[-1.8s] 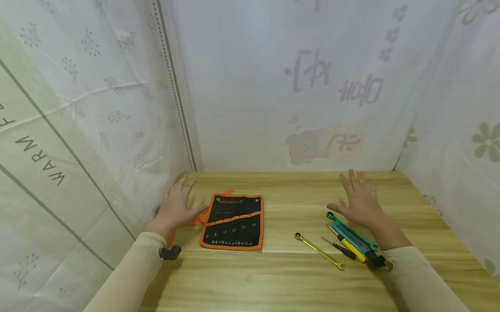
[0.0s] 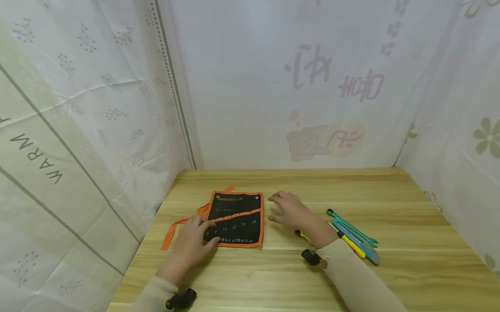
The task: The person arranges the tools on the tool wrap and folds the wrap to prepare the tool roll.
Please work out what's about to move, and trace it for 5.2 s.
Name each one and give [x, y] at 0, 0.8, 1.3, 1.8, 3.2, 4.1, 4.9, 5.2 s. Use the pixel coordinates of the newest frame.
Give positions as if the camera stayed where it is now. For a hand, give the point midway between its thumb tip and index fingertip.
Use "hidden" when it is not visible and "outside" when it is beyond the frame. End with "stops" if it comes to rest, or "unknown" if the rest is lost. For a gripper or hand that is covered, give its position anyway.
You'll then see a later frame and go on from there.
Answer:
black tool wrap with orange trim: [234, 220] [234, 219] [235, 222] [239, 225] [241, 224] [239, 225] [246, 231] [248, 238]
left hand: [211, 233] [214, 245] [213, 242] [212, 236] [215, 223] [218, 246] [221, 249] [223, 255]
right hand: [263, 209] [250, 214] [252, 219] [255, 228] [257, 240] [261, 223] [266, 248] [268, 256]

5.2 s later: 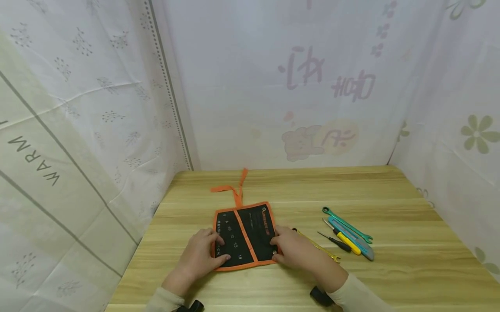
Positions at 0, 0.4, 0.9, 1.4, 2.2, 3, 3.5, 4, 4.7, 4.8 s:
left hand: [220, 254] [221, 258] [221, 258] [227, 256] [250, 262] stops
right hand: [265, 255] [267, 260] [268, 260] [274, 253] [304, 225] [334, 218] [343, 219] [343, 224] [346, 228] [346, 228]

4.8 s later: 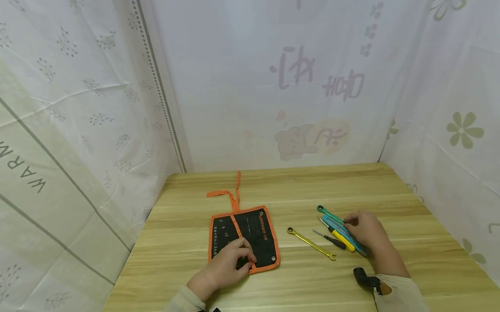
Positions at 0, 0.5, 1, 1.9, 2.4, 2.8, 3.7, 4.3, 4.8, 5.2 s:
teal ratchet wrench: [340, 221] [342, 219] [341, 218] [341, 218] [326, 215] [310, 220] [291, 240] [288, 248] [286, 253] [285, 255]
right hand: [340, 226] [342, 225] [343, 220] [338, 219] [325, 217] [310, 224] [290, 242] [288, 249] [286, 252] [283, 255]

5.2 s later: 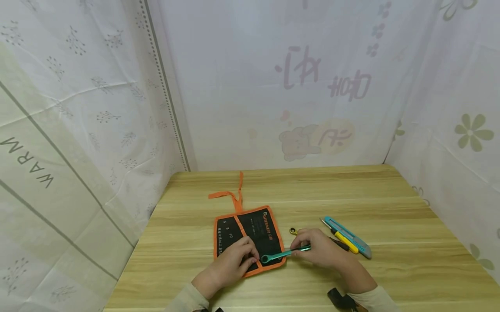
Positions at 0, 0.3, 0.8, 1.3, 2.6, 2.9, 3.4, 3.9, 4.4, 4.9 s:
teal ratchet wrench: [287, 254] [284, 255] [280, 257] [277, 260] [278, 259] [276, 259] [275, 260] [274, 262] [272, 263] [271, 264]
right hand: [285, 255] [282, 256] [278, 260] [275, 261] [286, 261] [283, 261] [284, 262] [280, 264] [275, 266] [273, 267]

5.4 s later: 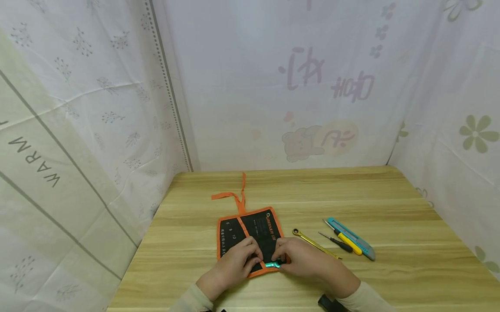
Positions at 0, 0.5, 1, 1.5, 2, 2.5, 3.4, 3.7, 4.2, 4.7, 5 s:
right hand: [269, 269] [268, 270] [268, 270] [268, 270] [268, 270] [269, 269] [293, 242] [302, 238] [315, 234] [333, 230] [340, 231]

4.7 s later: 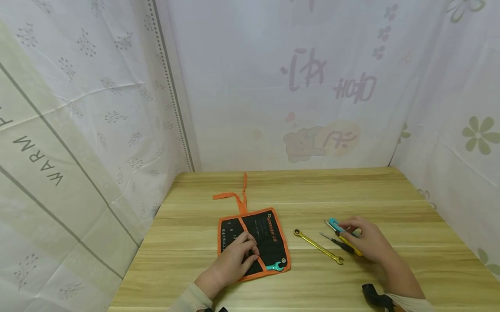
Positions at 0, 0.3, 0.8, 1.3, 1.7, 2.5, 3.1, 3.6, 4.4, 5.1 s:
blue utility knife: [342, 230] [347, 232] [352, 239] [352, 238] [352, 237] [353, 235] [353, 234] [352, 231] [336, 228] [317, 229]
right hand: [334, 231] [341, 232] [345, 240] [348, 240] [348, 240] [350, 240] [351, 240] [349, 236] [334, 232] [318, 234]

